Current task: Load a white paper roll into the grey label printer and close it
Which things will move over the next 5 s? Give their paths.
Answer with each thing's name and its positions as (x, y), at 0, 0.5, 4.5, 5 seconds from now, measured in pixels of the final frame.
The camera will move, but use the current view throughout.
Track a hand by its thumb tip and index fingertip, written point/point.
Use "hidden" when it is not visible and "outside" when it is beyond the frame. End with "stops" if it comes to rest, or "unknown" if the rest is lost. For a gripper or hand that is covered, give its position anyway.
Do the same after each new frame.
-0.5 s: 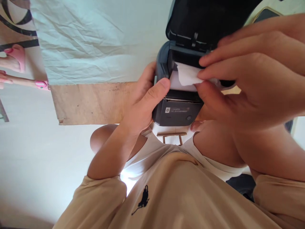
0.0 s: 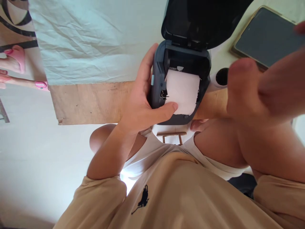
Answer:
white paper roll with narrow core: (182, 88) hidden (248, 52) (248, 52)
white paper roll with wide black core: (218, 80) (218, 80) (218, 80) (225, 84)

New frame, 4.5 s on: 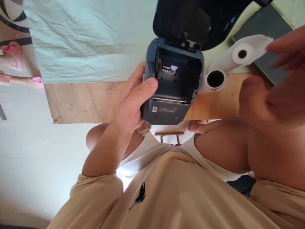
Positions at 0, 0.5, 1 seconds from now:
white paper roll with wide black core: (213, 81) (216, 86) (208, 93)
left hand: (156, 67)/(167, 60) (154, 68)/(168, 60) (160, 69)/(166, 69)
right hand: (231, 90)/(252, 44) (207, 97)/(215, 76) (197, 105)/(212, 75)

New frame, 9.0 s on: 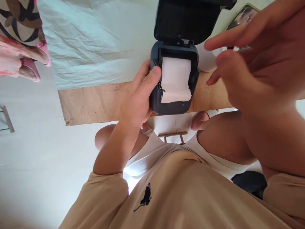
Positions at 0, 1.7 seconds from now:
white paper roll with wide black core: (176, 76) (228, 24)
left hand: (143, 59)/(171, 63) (157, 62)/(176, 61)
right hand: (271, 36)/(221, 66) (231, 46)/(221, 9)

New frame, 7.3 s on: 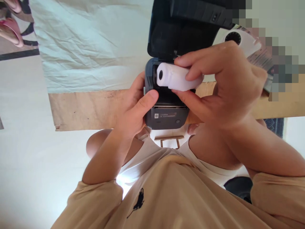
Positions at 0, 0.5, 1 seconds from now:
white paper roll with narrow core: (177, 77) (165, 95) hidden
left hand: (155, 86)/(162, 76) (164, 107)/(153, 63) (168, 113)/(155, 64)
right hand: (182, 91)/(186, 79) (173, 119)/(174, 106) (193, 104)/(208, 61)

